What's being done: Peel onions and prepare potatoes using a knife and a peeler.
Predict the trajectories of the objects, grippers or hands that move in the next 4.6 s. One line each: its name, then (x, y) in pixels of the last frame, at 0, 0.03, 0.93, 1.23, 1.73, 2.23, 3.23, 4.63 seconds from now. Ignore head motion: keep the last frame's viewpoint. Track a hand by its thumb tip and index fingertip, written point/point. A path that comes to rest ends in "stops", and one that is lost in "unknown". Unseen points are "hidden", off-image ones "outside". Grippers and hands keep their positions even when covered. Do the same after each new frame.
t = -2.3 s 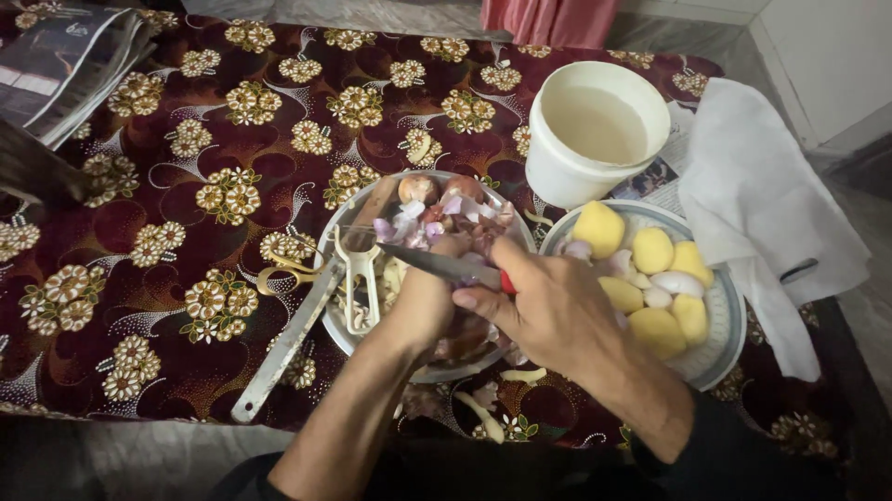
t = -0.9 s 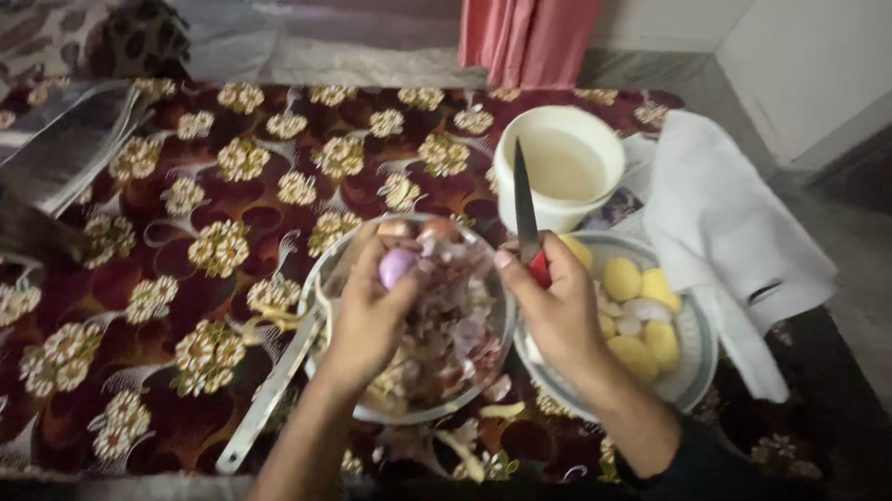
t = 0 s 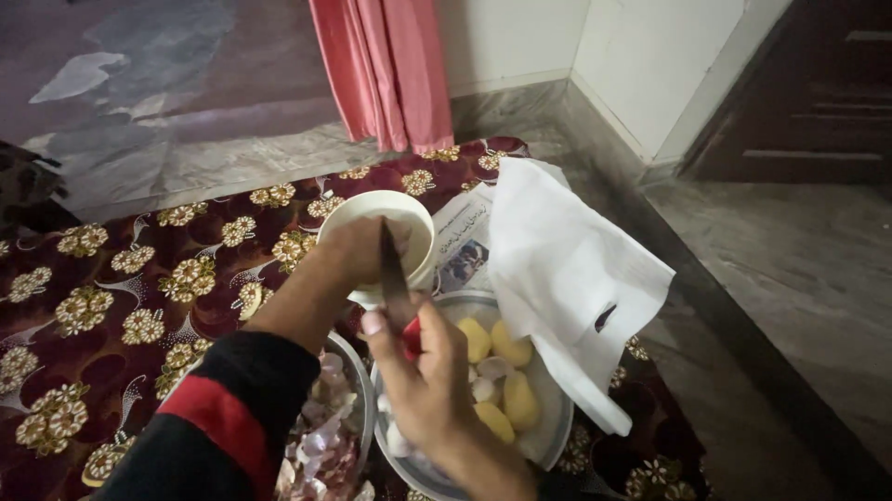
red-handled knife: (399, 303) (399, 301) (456, 267) (459, 265) (465, 258) (462, 262) (387, 302) (406, 212)
peeled red onion: hidden hidden (428, 241) (434, 253) (436, 244) (439, 236) (273, 342) (250, 360)
left hand: (407, 257)/(399, 252) (410, 251)/(402, 247) (429, 242)/(437, 233) (423, 245)/(432, 238) (445, 253)/(442, 248) (429, 262)/(437, 235) (299, 358)/(293, 325) (256, 375)/(247, 328)
right hand: (370, 322)/(377, 321) (370, 321)/(378, 319) (442, 287)/(443, 281) (444, 282)/(446, 277) (449, 275)/(449, 279) (446, 275)/(446, 283) (381, 326)/(381, 326) (420, 243)/(436, 221)

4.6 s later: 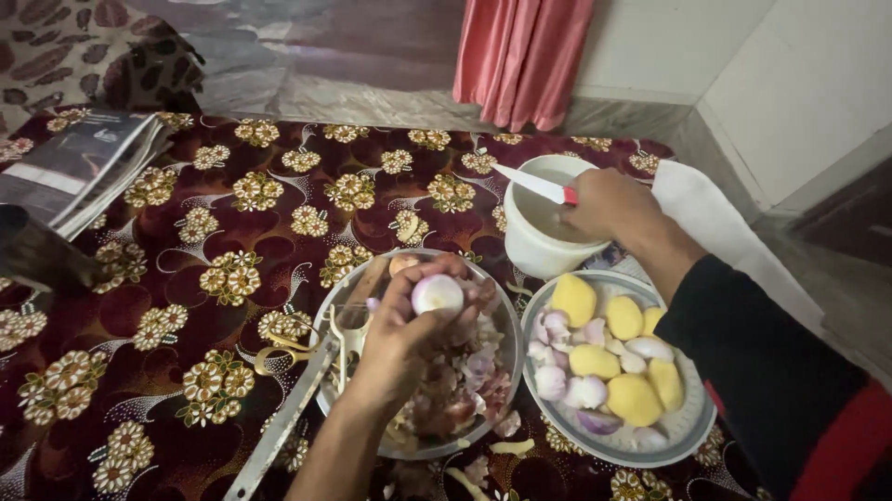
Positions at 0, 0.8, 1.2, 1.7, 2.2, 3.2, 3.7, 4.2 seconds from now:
red-handled knife: (555, 192) (587, 162) (500, 301) (494, 315) (490, 311) (474, 311) (444, 319) (491, 374)
peeled red onion: (438, 296) (432, 295) (450, 312) (459, 339) (471, 343) (470, 345) (462, 340) (484, 333)
left hand: (442, 311)/(437, 267) (410, 272)/(448, 264) (422, 278)/(453, 282) (450, 295)/(463, 305) (452, 288)/(474, 318) (454, 289)/(482, 313) (417, 279)/(479, 329) (448, 295)/(477, 316)
right hand: (565, 223)/(581, 207) (590, 182)/(597, 160) (473, 345)/(504, 322) (461, 375)/(480, 316) (461, 383)/(474, 312) (459, 384)/(455, 347) (454, 355)/(449, 297) (489, 337)/(498, 393)

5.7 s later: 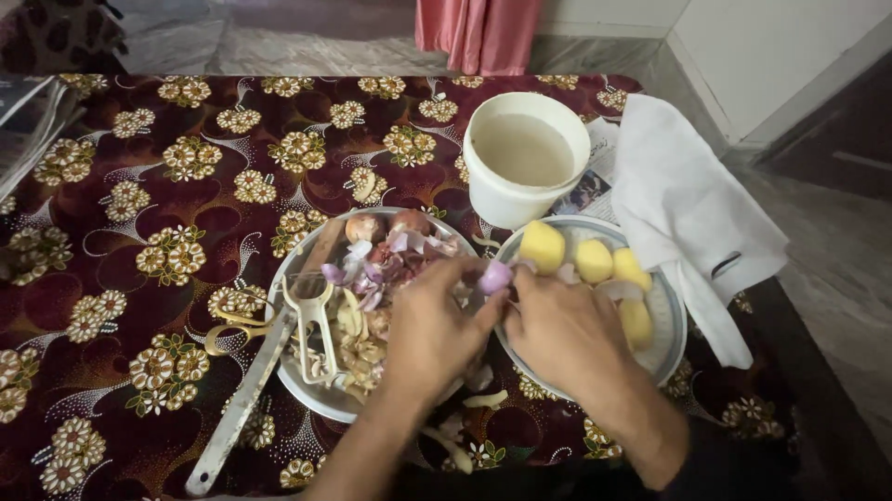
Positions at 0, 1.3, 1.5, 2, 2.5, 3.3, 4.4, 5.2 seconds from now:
red-handled knife: hidden (617, 222) (612, 240) (537, 272) (518, 256) (469, 289) (451, 283) (467, 252)
peeled red onion: (492, 278) (423, 293) (424, 266) (470, 281) (463, 278) (449, 296) (440, 294) (315, 250)
cut red onion piece: hidden (572, 254) (593, 257) (588, 271) stops
left hand: (506, 297)/(482, 262) (422, 270)/(432, 235) (429, 289)/(417, 238) (475, 311)/(470, 240) (441, 256)/(488, 260) (424, 275)/(458, 272) (422, 275)/(451, 276) (284, 240)/(317, 226)
right hand: (512, 308)/(526, 290) (579, 259)/(587, 233) (588, 275)/(610, 259) (489, 294)/(480, 272) (479, 292)/(502, 268) (455, 322)/(487, 274) (460, 298)/(449, 311) (474, 266)/(488, 289)

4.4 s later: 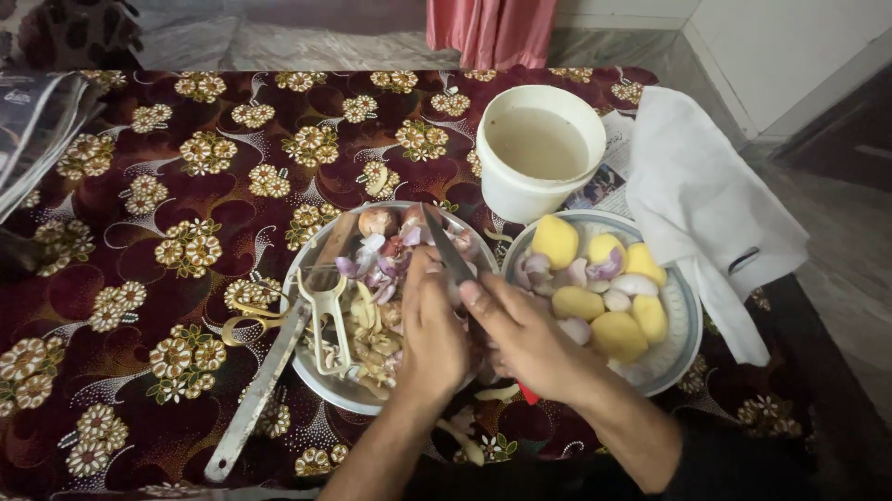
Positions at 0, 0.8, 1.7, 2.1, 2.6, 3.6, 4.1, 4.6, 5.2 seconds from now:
red-handled knife: (463, 277) (480, 246) (439, 263) (442, 265) (442, 268) (455, 271) (485, 243) (496, 236) (525, 230)
peeled red onion: (452, 288) (326, 243) (411, 270) (419, 274) (428, 274) (372, 240) (362, 243) (403, 231) (438, 254)
left hand: (434, 269)/(463, 270) (296, 232)/(329, 218) (379, 244)/(425, 232) (386, 251)/(434, 247) (394, 255)/(426, 228) (327, 211)/(380, 212) (320, 210)/(378, 201) (409, 245)/(398, 204) (449, 273)/(429, 236)
right hand: (472, 293)/(461, 306) (487, 261)/(501, 284) (413, 299)/(449, 252) (424, 298)/(457, 250) (425, 298)/(447, 262) (443, 292)/(455, 269) (453, 275)/(459, 257) (473, 272)/(464, 239) (479, 259)/(473, 235)

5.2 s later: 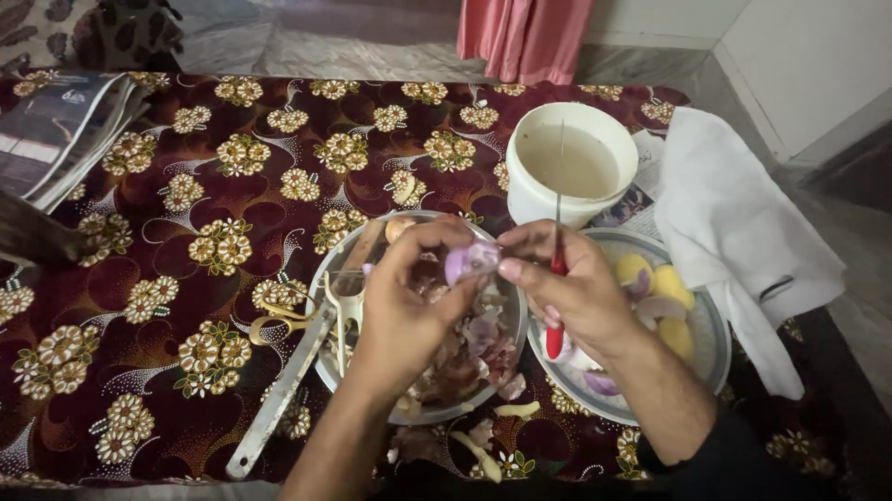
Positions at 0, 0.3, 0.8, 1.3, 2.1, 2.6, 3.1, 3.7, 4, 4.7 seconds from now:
red-handled knife: (557, 244) (519, 229) (475, 258) (487, 256) (480, 270) (485, 256) (515, 232) (498, 242) (478, 259) (474, 264)
peeled red onion: (470, 263) (449, 253) (439, 249) (457, 258) (451, 260) (459, 259) (412, 252) (418, 245) (446, 259) (451, 265)
left hand: (481, 282)/(465, 244) (471, 265)/(459, 222) (429, 250)/(452, 224) (450, 264)/(482, 232) (448, 270)/(465, 234) (457, 272)/(476, 228) (380, 246)/(409, 227) (391, 256)/(413, 222) (439, 270)/(449, 234) (450, 275)/(462, 240)
right hand: (510, 269)/(504, 245) (511, 262)/(515, 236) (461, 287)/(486, 263) (465, 285)/(491, 248) (471, 293)/(466, 289) (480, 275)/(474, 277) (499, 252)/(496, 267) (466, 275)/(490, 266) (466, 296)/(493, 254) (475, 296)/(493, 263)

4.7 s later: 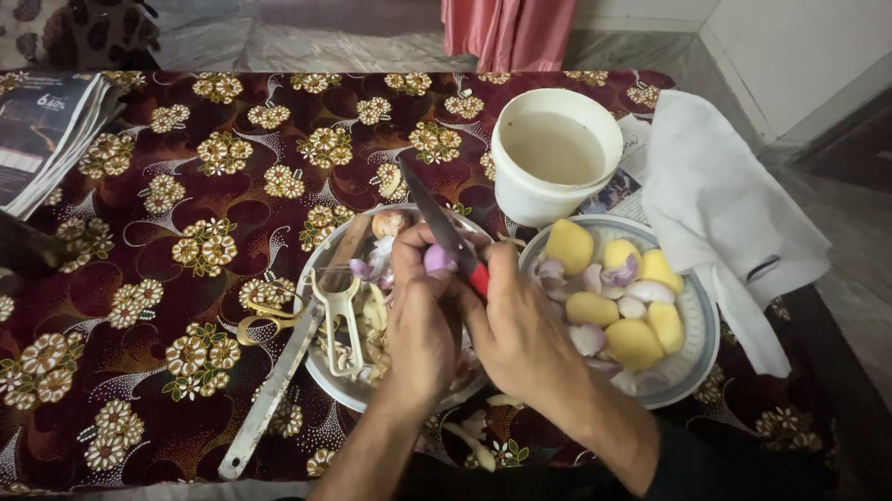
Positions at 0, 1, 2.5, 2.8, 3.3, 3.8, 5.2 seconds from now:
red-handled knife: (463, 259) (464, 260) (740, 129) (761, 144) (594, 198) (476, 283) (499, 264)
peeled red onion: (439, 260) (438, 259) (513, 247) (649, 317) (647, 313) stops
left hand: (438, 270)/(450, 234) (434, 275)/(442, 236) (532, 255)/(512, 230) (653, 326)/(640, 305) (494, 259)/(498, 237) (422, 344)/(395, 319) (386, 292)/(382, 270)
right hand: (465, 291)/(482, 257) (459, 282)/(453, 300) (657, 161)/(667, 155) (685, 176)/(699, 168) (566, 243)/(567, 229) (474, 319)/(485, 301) (497, 292)/(499, 275)

